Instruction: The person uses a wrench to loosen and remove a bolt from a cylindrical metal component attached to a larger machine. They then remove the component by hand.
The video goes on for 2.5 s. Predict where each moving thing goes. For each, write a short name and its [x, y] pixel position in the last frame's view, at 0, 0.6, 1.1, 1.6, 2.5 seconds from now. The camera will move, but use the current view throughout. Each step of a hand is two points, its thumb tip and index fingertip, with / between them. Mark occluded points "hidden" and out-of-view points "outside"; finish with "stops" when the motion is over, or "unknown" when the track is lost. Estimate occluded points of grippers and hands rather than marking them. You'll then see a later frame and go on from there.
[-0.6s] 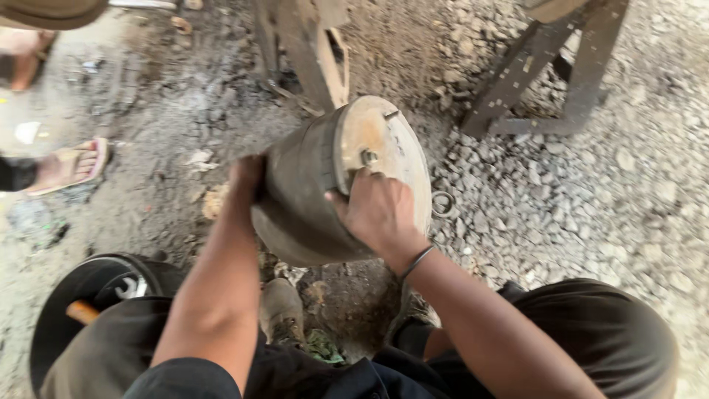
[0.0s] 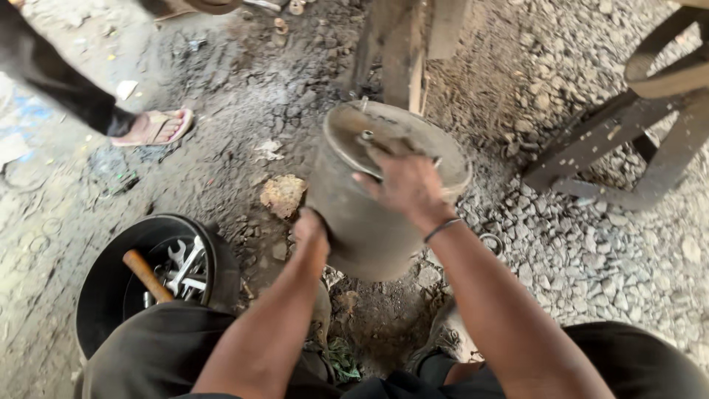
grey cylindrical metal drum: [385, 188] [366, 211] [376, 210] [364, 220] [349, 273]
left hand: [298, 204]/[308, 218] [307, 156]/[298, 150] [309, 160]/[302, 174] [298, 165]/[294, 183] [331, 185]/[322, 185]
right hand: [355, 179]/[371, 148] [354, 227]/[365, 206] [399, 209]/[403, 185] [357, 251]/[359, 234] unknown

